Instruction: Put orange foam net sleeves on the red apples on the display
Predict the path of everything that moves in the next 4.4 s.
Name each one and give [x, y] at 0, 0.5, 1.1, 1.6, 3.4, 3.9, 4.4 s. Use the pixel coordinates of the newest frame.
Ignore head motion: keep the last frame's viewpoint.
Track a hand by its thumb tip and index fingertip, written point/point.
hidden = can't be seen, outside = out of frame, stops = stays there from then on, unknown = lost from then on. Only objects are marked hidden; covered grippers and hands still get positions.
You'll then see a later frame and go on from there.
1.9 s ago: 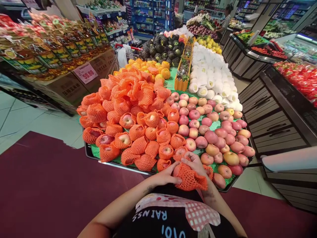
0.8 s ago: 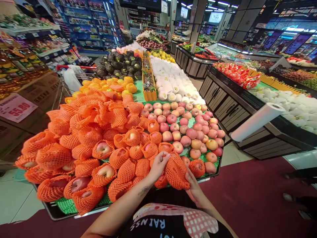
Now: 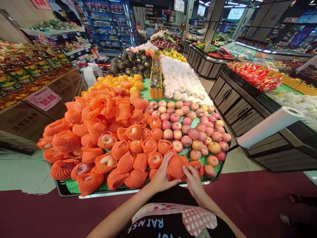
red apple: [177, 167] [189, 162] [215, 169] [197, 154] [190, 152] stops
orange foam net sleeve: [177, 167] [189, 162] [215, 169] [197, 154] [190, 152] stops
orange foam net sleeve: hidden hidden hidden hidden [180, 164] [174, 171] [175, 176]
orange foam net sleeve: hidden hidden hidden hidden hidden [164, 175] [144, 143]
left hand: [180, 181]/[173, 154] [192, 169]/[182, 153] [216, 177]/[212, 170] [195, 162]/[195, 144] [169, 165]/[164, 163] [163, 176]/[166, 163] [146, 153]/[137, 142]
right hand: [183, 166]/[180, 164] [198, 170]/[200, 160] [220, 168]/[208, 165] [216, 167]/[206, 156] unknown

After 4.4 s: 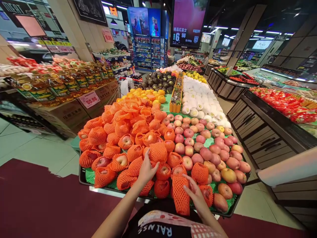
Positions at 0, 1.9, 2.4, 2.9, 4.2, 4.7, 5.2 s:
red apple: [197, 159] [189, 158] [196, 182] [202, 197] [226, 209] [214, 199] [215, 195]
orange foam net sleeve: [181, 194] [212, 199] [201, 214] [213, 217] [232, 213] [218, 201] [220, 198]
left hand: [157, 162]/[151, 149] [192, 166]/[189, 153] [195, 177]/[202, 183] [198, 190]/[205, 201] [225, 207]/[224, 205] [212, 189]/[210, 188] [214, 190]/[211, 180]
right hand: [184, 185]/[182, 176] [218, 196]/[218, 188] [196, 200]/[193, 198] [213, 214]/[213, 207] [235, 197]/[227, 195] [225, 206]/[214, 191] unknown

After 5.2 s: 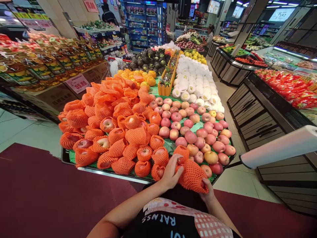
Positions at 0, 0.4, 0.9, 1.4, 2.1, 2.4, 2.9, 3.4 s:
red apple: [188, 175] [183, 163] [173, 144] [170, 143] stops
orange foam net sleeve: [192, 177] [183, 164] [173, 144] [170, 143] stops
orange foam net sleeve: [137, 136] [137, 136] [137, 136] [150, 138] [203, 176] [182, 175] [186, 180] [208, 177]
red apple: [172, 164] [172, 164] [172, 164] [172, 164] [172, 164] [172, 164] [172, 165] [179, 164]
left hand: [186, 170]/[187, 161] [184, 173]/[186, 149] [175, 151]/[174, 136] [153, 147]/[153, 143] [171, 167]/[175, 160] [172, 175]/[174, 163] [171, 177]/[174, 157] [180, 173]/[181, 152]

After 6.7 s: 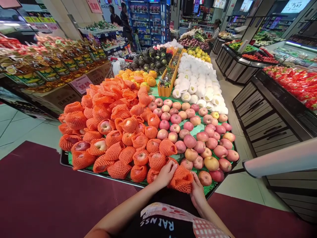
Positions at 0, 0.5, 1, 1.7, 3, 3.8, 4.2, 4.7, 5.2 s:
orange foam net sleeve: [181, 179] [178, 185] [183, 188] [181, 190] [214, 188] [221, 181] [221, 181] [223, 183] [225, 182]
red apple: [180, 178] [177, 183] [181, 186] [181, 188] [211, 186] [219, 180] [218, 179] [221, 181] [223, 180]
red-yellow apple: [191, 154] [191, 154] [191, 154] [191, 154] [191, 154] [192, 153] [166, 126] stops
red apple: [190, 141] [190, 141] [190, 141] [190, 141] [190, 141] [190, 141] [190, 141] [192, 141] [165, 116]
left hand: [177, 164]/[175, 169] [170, 166]/[181, 173] [174, 169]/[185, 178] [173, 173]/[183, 176] [188, 172]/[188, 171] [198, 158]/[187, 147] [170, 128]/[163, 120] [193, 147]/[196, 135] [167, 117]/[163, 112]

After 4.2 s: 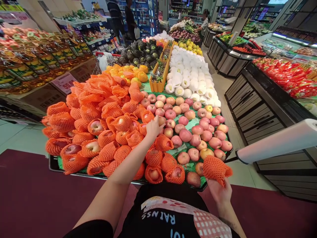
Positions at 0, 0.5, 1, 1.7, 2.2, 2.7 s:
orange foam net sleeve: [216, 170] [219, 172] [221, 171] [222, 172] [189, 166] [185, 158]
red apple: [214, 169] [217, 170] [218, 170] [219, 171] [189, 165] [185, 158]
red apple: [185, 135] [188, 135] [159, 112] stops
red apple: [176, 141] [176, 141] [176, 141] [176, 141] [175, 148] [176, 161]
left hand: [165, 123]/[158, 116] [189, 140]/[191, 129] [161, 113]/[157, 108] [186, 159]/[190, 158] [176, 154]/[175, 140] [178, 170]/[179, 153]
right hand: [223, 172]/[217, 167] [226, 175]/[220, 167] [228, 174]/[222, 168] [219, 182]/[216, 172] [186, 173]/[192, 159] [182, 164]/[184, 152]

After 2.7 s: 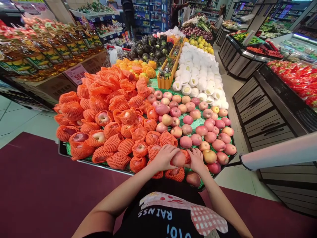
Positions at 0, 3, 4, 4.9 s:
orange foam net sleeve: hidden [146, 92] [134, 179] [131, 206]
left hand: [178, 168]/[181, 152] [140, 95]/[147, 87] [115, 196]/[124, 182] [127, 204]/[137, 198]
right hand: [183, 163]/[186, 151] [171, 177]/[184, 174] unknown

